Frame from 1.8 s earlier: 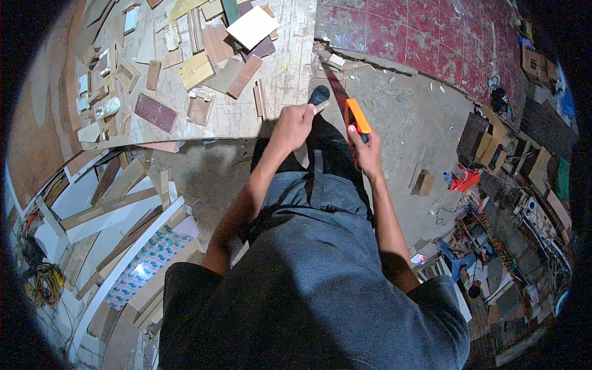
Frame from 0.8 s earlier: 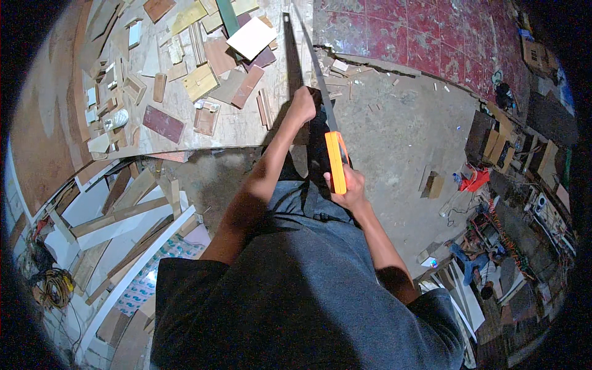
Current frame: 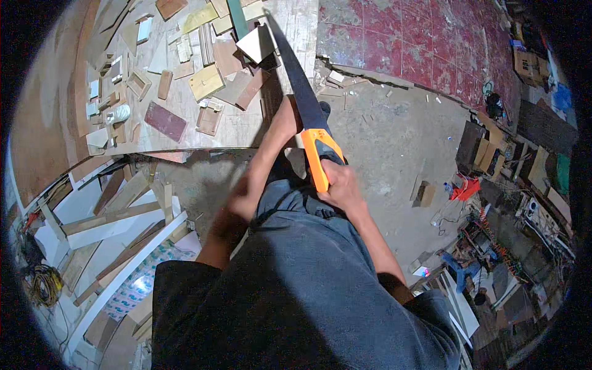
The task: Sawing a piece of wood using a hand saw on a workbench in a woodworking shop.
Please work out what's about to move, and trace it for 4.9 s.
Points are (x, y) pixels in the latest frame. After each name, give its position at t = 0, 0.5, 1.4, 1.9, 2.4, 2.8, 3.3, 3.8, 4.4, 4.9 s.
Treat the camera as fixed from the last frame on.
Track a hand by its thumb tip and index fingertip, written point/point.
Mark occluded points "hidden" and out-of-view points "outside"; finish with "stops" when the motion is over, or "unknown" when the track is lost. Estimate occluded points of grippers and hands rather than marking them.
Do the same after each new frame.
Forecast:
hand saw with orange handle: (312, 120) (319, 125) (332, 124) (328, 122) (332, 118) (381, 92) (361, 112) (345, 110) (346, 109) (360, 124)
small pale wood strip: hidden hidden hidden hidden hidden (315, 121) (307, 98) (307, 99) (311, 102) (292, 127)
left hand: (320, 107)/(313, 110) (307, 104)/(306, 105) (318, 110)/(318, 111) (316, 112)/(313, 114) (309, 104)/(307, 109) (308, 120)/(306, 124) (302, 94)/(297, 93) (302, 97)/(299, 94) (307, 104)/(304, 98) (289, 126)/(282, 122)
right hand: (319, 178)/(325, 173) (337, 189)/(339, 180) (330, 184)/(339, 181) (331, 174)/(336, 174) (332, 162)/(336, 165) (387, 143)/(382, 158) (362, 136)/(363, 145) (348, 132)/(348, 143) (349, 129)/(351, 138) (368, 131)/(369, 145)

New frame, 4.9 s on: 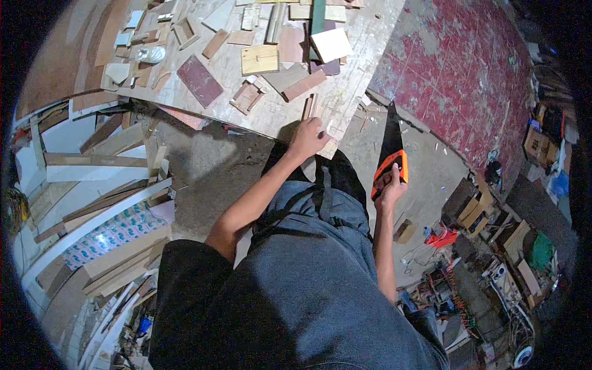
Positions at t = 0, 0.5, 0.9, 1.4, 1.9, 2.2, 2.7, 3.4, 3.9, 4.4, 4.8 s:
hand saw with orange handle: (391, 155) (371, 155) (370, 158) stops
small pale wood strip: (326, 135) (237, 108) (246, 105) (248, 109) (240, 113) (238, 111) (237, 105) (243, 105) (246, 108) stops
left hand: (323, 132)/(318, 126) (240, 111)/(236, 112) (250, 107)/(244, 108) (245, 106)/(245, 109) (241, 115)/(237, 107) (241, 115)/(237, 107) (242, 104)/(232, 96) (241, 103)/(234, 92) (243, 105)/(239, 97) stops
right hand: (396, 163)/(393, 177) (383, 165)/(379, 181) (382, 170)/(377, 186) (380, 171)/(377, 187) (379, 171)/(377, 182) (379, 172)/(376, 181) (377, 172)/(373, 181) (381, 171)/(377, 183) stops

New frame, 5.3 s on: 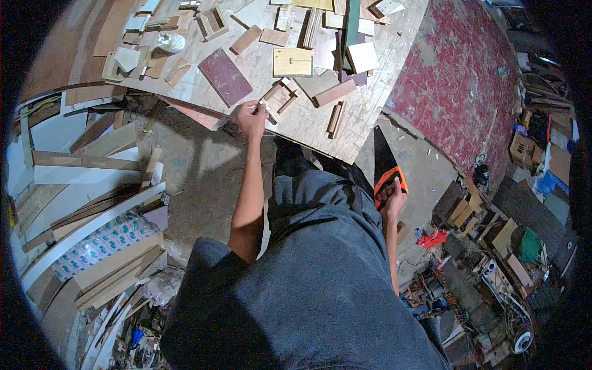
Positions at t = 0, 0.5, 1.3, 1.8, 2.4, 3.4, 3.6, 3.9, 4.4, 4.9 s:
hand saw with orange handle: (387, 168) (386, 166) (387, 167) (386, 167) (385, 167) (388, 168) (388, 167) (390, 168) (401, 174) (409, 180)
small pale wood strip: (269, 112) (270, 111) (270, 111) (268, 111) (271, 111) (265, 113) (265, 114) (263, 132) (359, 131) (352, 124)
left hand: (264, 104)/(257, 102) (263, 104)/(258, 102) (263, 103)/(258, 102) (262, 104)/(257, 105) (265, 103)/(261, 107) (275, 114)/(259, 107) (275, 114)/(259, 107) (277, 129)/(275, 128) (361, 135)/(359, 127) (354, 127)/(353, 122)
right hand: (398, 176)/(395, 188) (398, 174)/(395, 186) (398, 175)/(396, 184) (398, 175)/(395, 184) (396, 174)/(393, 182) (399, 175)/(396, 185) (398, 175)/(396, 184) (401, 176)/(398, 186) (409, 184)/(406, 195) (415, 190)/(412, 200)

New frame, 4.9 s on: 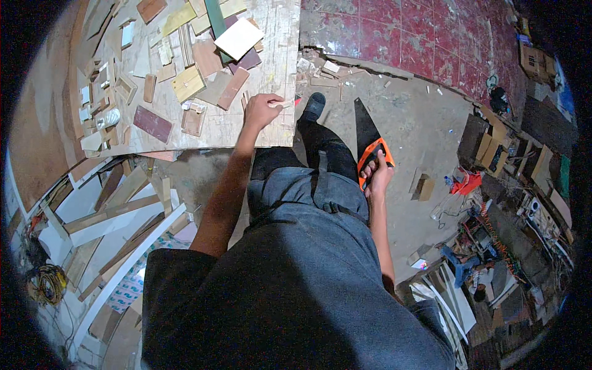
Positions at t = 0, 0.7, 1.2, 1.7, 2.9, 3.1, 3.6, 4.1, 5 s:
hand saw with orange handle: (369, 141) (366, 134) (320, 110) (314, 113) (307, 112) (302, 111) (299, 112) (297, 106) (293, 98)
small pale wood strip: (280, 104) (287, 100) stops
left hand: (282, 106)/(281, 100) (290, 103)/(290, 96) (292, 100)/(292, 97) (294, 101)/(294, 98) (294, 101)/(287, 97) (292, 100)/(287, 96) stops
right hand: (380, 150)/(380, 164) (367, 145)/(366, 157) (320, 138)/(320, 149) (311, 139)/(312, 151) (303, 140)/(305, 149) (300, 138)/(303, 148) (297, 139)/(302, 150) (292, 133)/(296, 144) (290, 116)/(295, 127)

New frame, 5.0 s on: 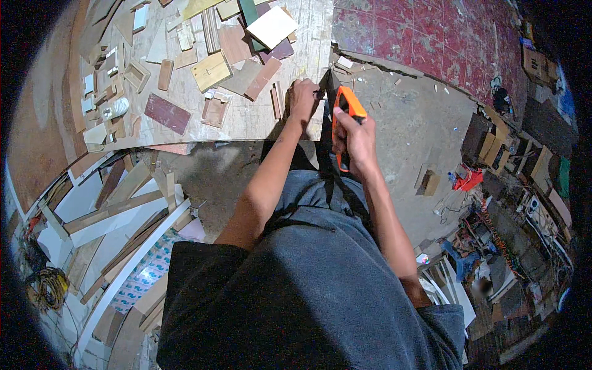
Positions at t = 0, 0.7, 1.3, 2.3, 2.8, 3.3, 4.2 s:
left hand: (317, 93)/(317, 92) (317, 93)/(321, 79) (318, 71)/(320, 65) (309, 75)/(308, 66) (311, 74)/(309, 67) (315, 73)/(314, 67) (315, 71)/(315, 64)
right hand: (335, 111)/(340, 123) (330, 120)/(334, 131) (329, 125)/(336, 135) (339, 120)/(342, 135) (330, 119)/(342, 135) (339, 103)/(340, 118) (340, 120)/(339, 138)

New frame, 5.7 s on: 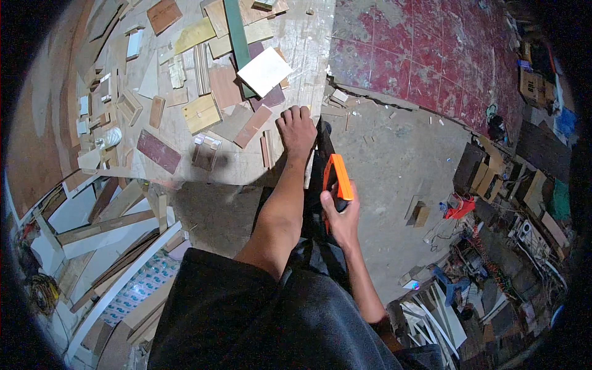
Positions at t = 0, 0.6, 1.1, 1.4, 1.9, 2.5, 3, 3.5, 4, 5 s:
hand saw with orange handle: (330, 157) (337, 152) (330, 151) (331, 137) (328, 159) (323, 162) (323, 165) (325, 159) (323, 155) (331, 157)
right hand: (326, 187)/(331, 190) (342, 169)/(341, 170) (331, 171)/(331, 176) (329, 162)/(330, 163) (327, 185)/(329, 183) (310, 191)/(317, 192) (324, 187)/(326, 184) (321, 185)/(324, 182) (317, 179)/(319, 179) (335, 181)/(335, 178)

